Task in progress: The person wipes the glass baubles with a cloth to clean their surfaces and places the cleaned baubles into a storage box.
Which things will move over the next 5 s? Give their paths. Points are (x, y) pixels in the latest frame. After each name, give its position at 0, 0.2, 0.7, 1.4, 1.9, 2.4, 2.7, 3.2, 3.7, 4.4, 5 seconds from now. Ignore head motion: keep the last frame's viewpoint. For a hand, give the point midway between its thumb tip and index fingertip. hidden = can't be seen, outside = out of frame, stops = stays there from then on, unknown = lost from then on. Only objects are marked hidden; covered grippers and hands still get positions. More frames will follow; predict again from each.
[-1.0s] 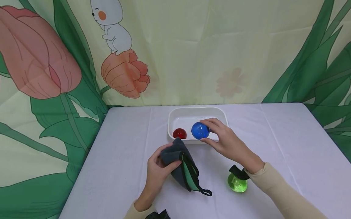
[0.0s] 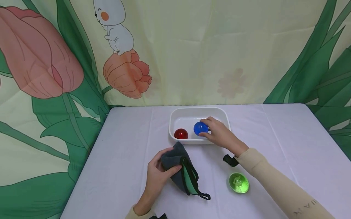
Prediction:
blue glass bauble: (201, 129) (201, 129) (201, 129) (215, 130) stops
green glass bauble: (239, 183) (239, 183) (239, 183) (239, 183) (239, 183) (239, 183) (239, 183) (239, 183) (239, 182) (227, 163) (210, 154)
gray and green cloth: (182, 168) (181, 168) (182, 169) (182, 168) (183, 168) (184, 168) (184, 168) (185, 168) (184, 168) (186, 167) (194, 166)
left hand: (179, 157) (179, 158) (180, 158) (180, 158) (181, 158) (183, 157) (182, 158) (184, 158) (183, 157) (185, 158) (195, 158)
right hand: (202, 129) (202, 129) (203, 130) (206, 127) (219, 140) (228, 155) (230, 168) (234, 180) (235, 183) (225, 163) (209, 152)

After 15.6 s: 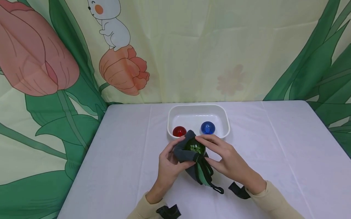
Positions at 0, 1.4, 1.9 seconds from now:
green glass bauble: (195, 147) (197, 126) (196, 129)
gray and green cloth: (194, 162) (182, 156) (181, 162)
left hand: (191, 149) (176, 152) (171, 159)
right hand: (203, 150) (197, 127) (197, 130)

